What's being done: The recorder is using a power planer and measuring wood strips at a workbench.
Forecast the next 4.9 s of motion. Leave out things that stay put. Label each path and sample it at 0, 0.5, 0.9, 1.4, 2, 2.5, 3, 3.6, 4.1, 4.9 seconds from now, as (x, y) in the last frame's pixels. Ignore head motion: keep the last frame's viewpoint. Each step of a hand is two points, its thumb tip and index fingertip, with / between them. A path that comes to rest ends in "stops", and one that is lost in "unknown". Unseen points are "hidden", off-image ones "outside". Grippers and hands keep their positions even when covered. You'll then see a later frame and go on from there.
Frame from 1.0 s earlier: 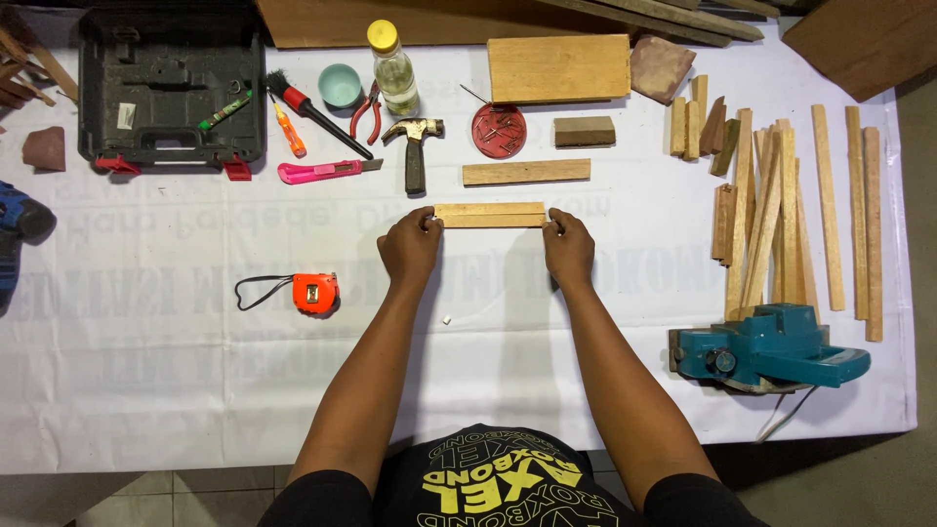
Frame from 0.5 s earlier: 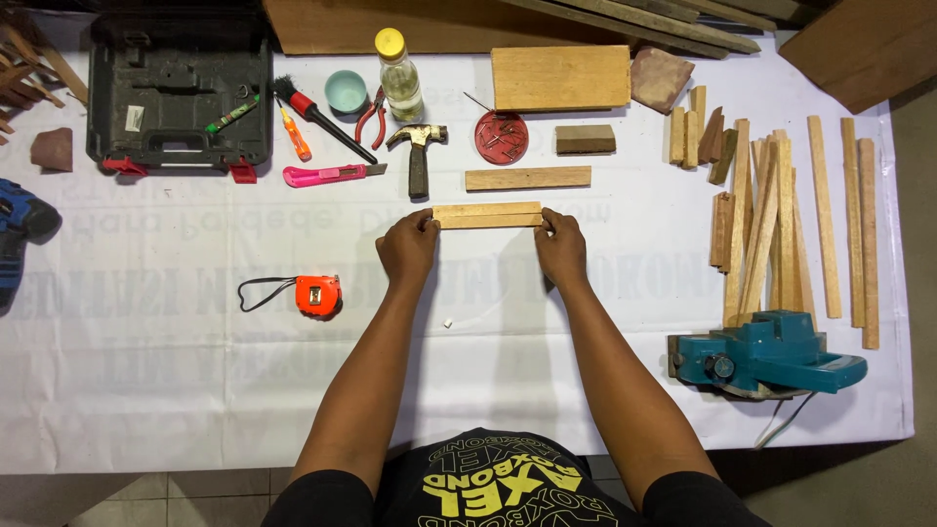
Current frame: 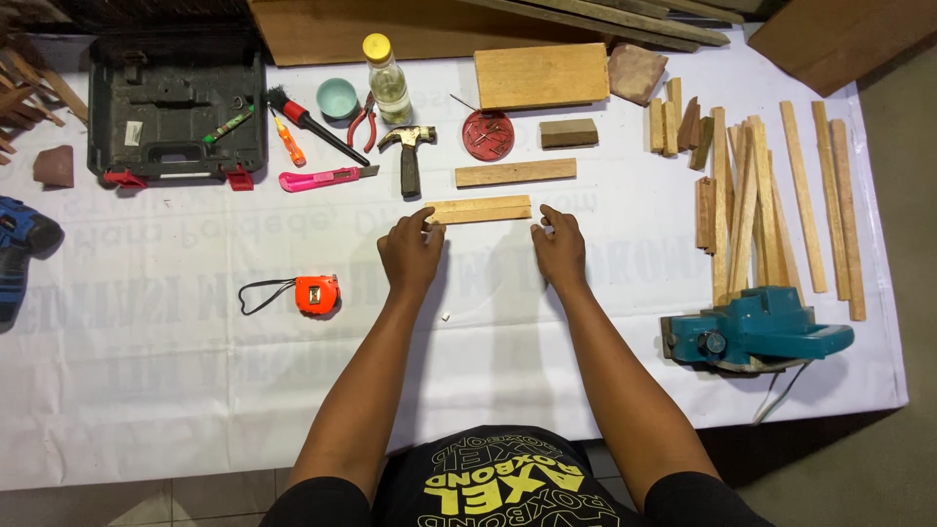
long yellowish wood strip: (745, 212) (745, 212) (745, 212) (745, 212) (745, 212) (745, 212) (745, 212) (800, 191) (799, 182) (806, 172)
left hand: (441, 228)/(433, 213) (510, 256)/(506, 236) (602, 273)/(601, 250) (754, 291)/(768, 266) (853, 283)/(878, 257) (892, 241)/(910, 217) (808, 218)/(796, 195) (815, 230)/(818, 193) (818, 241)/(809, 220) (818, 242)/(824, 197)
right hand: (535, 228)/(543, 207) (572, 261)/(581, 240) (659, 282)/(674, 260) (811, 304)/(836, 282) (903, 306)/outside outside (843, 242)/(862, 218) (800, 243)/(824, 214) (819, 258)/(828, 240) (842, 252)/(849, 241)

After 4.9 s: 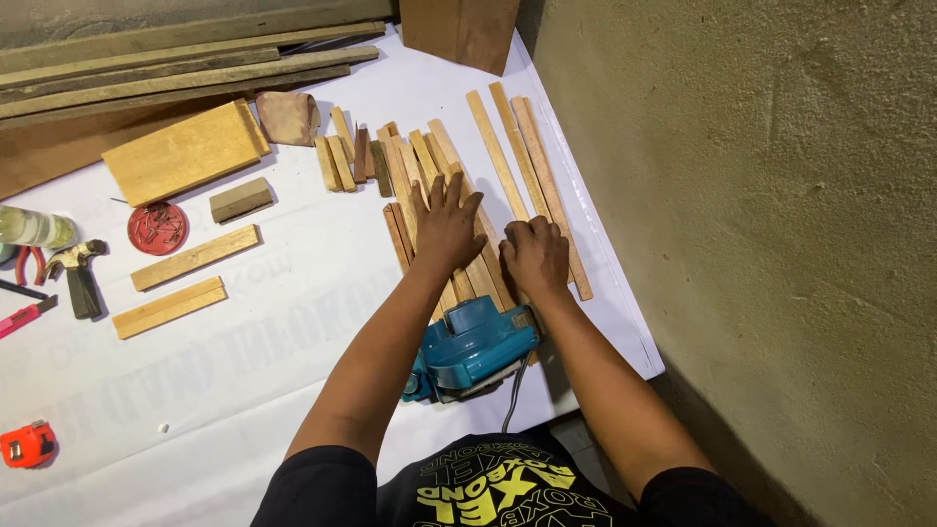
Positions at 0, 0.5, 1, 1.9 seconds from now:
long golden-brown wood strip: (530, 179) (530, 179) (517, 178) (505, 183)
left hand: (484, 240)/(475, 195) (495, 239)/(490, 199) (506, 238)/(511, 202) (496, 240)/(493, 212)
right hand: (504, 245)/(510, 230) (527, 243)/(521, 217) (526, 239)/(527, 214) (511, 238)/(516, 217)

